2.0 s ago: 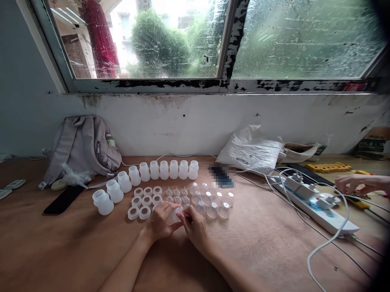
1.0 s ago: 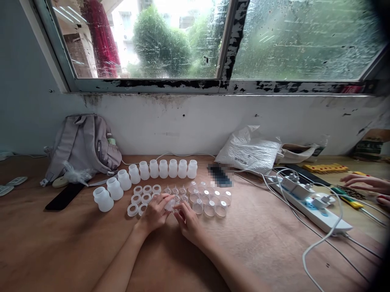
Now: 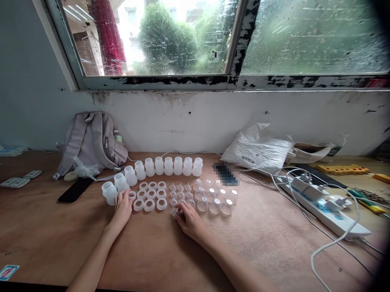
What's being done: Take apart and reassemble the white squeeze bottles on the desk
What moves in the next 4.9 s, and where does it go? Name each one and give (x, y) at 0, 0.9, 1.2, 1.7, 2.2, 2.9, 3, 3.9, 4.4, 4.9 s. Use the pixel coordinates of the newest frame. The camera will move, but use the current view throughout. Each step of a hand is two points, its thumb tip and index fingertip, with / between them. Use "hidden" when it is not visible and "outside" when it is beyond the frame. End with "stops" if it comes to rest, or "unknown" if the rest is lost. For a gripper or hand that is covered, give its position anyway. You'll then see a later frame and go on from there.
white screw ring: (161, 204) (161, 204) (161, 204) (161, 204) (161, 204) (161, 204) (161, 204) (163, 204) (167, 201) (174, 219)
left hand: (132, 197)/(131, 190) (142, 192)/(144, 183) (166, 191)/(171, 186) (164, 199)/(169, 198) (163, 197)/(167, 194) (162, 198)/(165, 196) (161, 199)/(164, 197) (164, 206)/(164, 207) (165, 206)/(166, 205) (177, 226)/(179, 214)
right hand: (179, 216)/(175, 209) (179, 213)/(178, 212) (181, 211)/(178, 210) (189, 205)/(185, 205) (235, 172)/(235, 169) (238, 177)/(233, 174) (244, 175)/(239, 172) (179, 215)/(176, 209) (177, 221)/(175, 217) (184, 209)/(179, 206)

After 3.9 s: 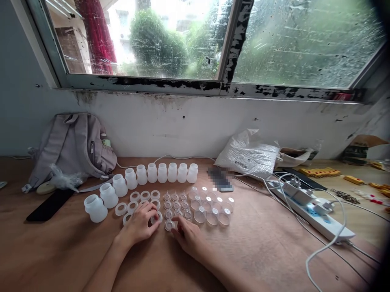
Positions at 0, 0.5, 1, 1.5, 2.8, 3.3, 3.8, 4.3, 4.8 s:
clear silicone nipple: (169, 225) (168, 236) (170, 235) (168, 234) (176, 225) (177, 226) (177, 226) (172, 220) (172, 223)
white screw ring: (157, 218) (161, 215) (170, 235) (168, 235) (176, 226) (177, 227) (177, 226) (172, 220) (170, 223)
left hand: (158, 221)/(158, 221) (160, 221)/(161, 220) (174, 244)/(175, 230) (174, 242)/(172, 230) (173, 232)/(178, 224) (173, 234)/(179, 224) (172, 232)/(178, 224) (169, 219)/(172, 217) (170, 214)/(173, 223)
right hand: (175, 229)/(171, 222) (173, 238)/(171, 232) (181, 223)/(175, 220) (181, 224)/(174, 220) (182, 229)/(179, 221) (182, 230)/(178, 221) (182, 229)/(177, 223) (180, 220)/(176, 217) (177, 228)/(177, 233)

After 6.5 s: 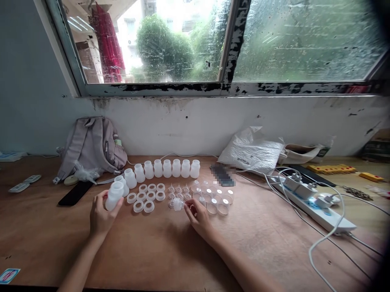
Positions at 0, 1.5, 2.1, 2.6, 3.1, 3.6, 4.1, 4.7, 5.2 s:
clear silicone nipple: (183, 205) (186, 210) (188, 210) (190, 209) (190, 202) (186, 197) (187, 199) (187, 202) (187, 203)
white screw ring: (177, 205) (183, 211) (184, 211) (186, 210) (183, 204) (180, 200) (181, 202) (182, 205) (182, 206)
white squeeze bottle body: (114, 196) (171, 214) (170, 213) (172, 213) (170, 210) (167, 208) (168, 210) stops
clear dome cap: (202, 203) (202, 203) (202, 203) (202, 203) (201, 203) (197, 191) (190, 198) (187, 202) (186, 204)
left hand: (122, 198)/(111, 190) (172, 221)/(174, 205) (171, 219)/(175, 204) (173, 220)/(176, 204) (172, 215)/(173, 203) (170, 211)/(170, 204) (170, 211)/(172, 206) (171, 212)/(172, 209) (172, 214)/(171, 209)
right hand: (186, 206)/(186, 207) (185, 209)/(185, 210) (183, 215)/(183, 210) (184, 211)/(190, 217) (198, 200)/(201, 197) (206, 190)/(203, 184) (197, 197)/(195, 191) (194, 202)/(191, 195) (192, 204)/(190, 200)

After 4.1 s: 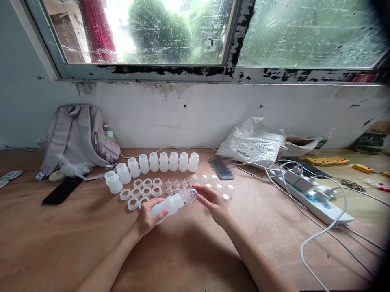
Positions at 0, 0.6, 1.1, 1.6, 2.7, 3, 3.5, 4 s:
clear silicone nipple: (185, 197) (185, 199) (185, 201) (186, 198) (92, 181) stops
white screw ring: (179, 200) (180, 203) (180, 204) (181, 202) (95, 185) stops
white squeeze bottle body: (165, 208) (165, 211) (165, 211) (166, 214) (101, 194) stops
clear dome cap: (189, 195) (185, 199) (185, 201) (185, 199) (93, 182) stops
white screw ring: (144, 202) (144, 202) (144, 202) (144, 202) (144, 202) (144, 202) (144, 204) (172, 204)
clear silicone nipple: hidden hidden hidden hidden (179, 200) (179, 200) (179, 200) (177, 210)
left hand: (167, 211)/(168, 204) (168, 211)/(168, 207) (169, 213)/(168, 207) (169, 208)/(173, 214) (109, 195)/(97, 189) (108, 200)/(84, 189) (147, 208)/(146, 205) (173, 210)/(175, 203)
right hand: (197, 195)/(194, 187) (193, 200)/(189, 192) (191, 202)/(189, 197) (190, 198)/(187, 193) (187, 200)/(182, 202) (187, 200)/(185, 202) (182, 203)/(179, 195) (178, 216)/(179, 215)

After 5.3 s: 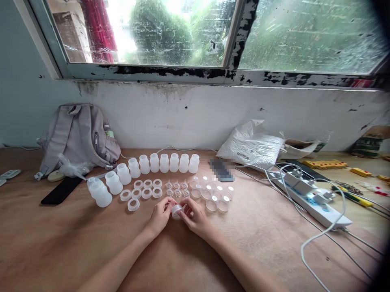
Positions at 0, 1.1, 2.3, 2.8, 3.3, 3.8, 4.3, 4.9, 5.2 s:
white screw ring: (177, 211) (183, 209) (176, 204) (176, 202) (178, 200) (179, 198) (180, 204) (180, 209) (180, 210)
clear silicone nipple: (177, 210) (183, 211) (181, 206) (181, 204) (184, 201) (184, 200) (186, 202) (187, 206) (186, 208)
white squeeze bottle body: (114, 183) (114, 183) (114, 183) (115, 182) (162, 207) (164, 204) (163, 209) (164, 213) (163, 213)
left hand: (175, 201)/(177, 205) (180, 212)/(183, 206) (147, 187)/(143, 180) (121, 180)/(119, 179) (162, 204)/(165, 198) (168, 212)/(165, 193) (164, 211)/(165, 202) (165, 214)/(165, 205) (165, 212)/(166, 206)
right hand: (180, 212)/(180, 208) (184, 208)/(184, 206) (183, 208)/(185, 214) (184, 207)/(184, 212) (187, 204)/(185, 207) (189, 203)/(185, 202) (191, 202)/(186, 201) (189, 201)/(197, 215) (187, 204)/(193, 213)

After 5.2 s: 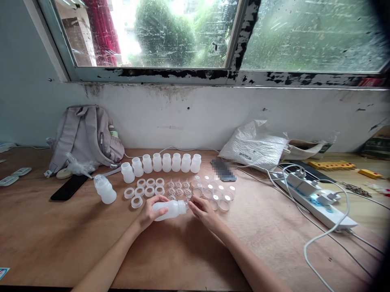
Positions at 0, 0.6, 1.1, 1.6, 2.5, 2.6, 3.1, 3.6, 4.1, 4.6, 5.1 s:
white screw ring: (182, 208) (183, 207) (185, 209) (185, 207) (183, 208) (183, 208) (187, 210) (184, 213) (179, 195) (171, 199) (151, 182)
clear silicone nipple: (188, 206) (188, 206) (191, 209) (191, 207) (190, 206) (189, 206) (193, 209) (192, 212) (184, 191) (172, 194) (149, 176)
white squeeze bottle body: (166, 210) (168, 211) (170, 211) (172, 211) (168, 211) (168, 212) (170, 213) (169, 215) (169, 204) (170, 208) (155, 194)
clear dome cap: (213, 203) (213, 203) (213, 203) (213, 203) (204, 202) (199, 205) (194, 210) (191, 212) (183, 191) (172, 194) (149, 177)
left hand: (168, 209)/(168, 203) (171, 210)/(171, 206) (175, 217)/(174, 205) (174, 220)/(176, 202) (172, 216)/(172, 204) (173, 216)/(173, 204) (174, 219)/(174, 205) (174, 221)/(174, 208) (170, 210)/(172, 195) (174, 215)/(169, 191) (152, 177)/(152, 170)
right hand: (189, 202)/(194, 210) (184, 211)/(181, 204) (184, 213)/(183, 204) (183, 212)/(183, 204) (211, 202)/(207, 196) (206, 205)/(203, 199) (200, 209)/(196, 203) (194, 213)/(193, 210) (187, 192)/(183, 184) (193, 185)/(190, 182) (194, 186)/(191, 185)

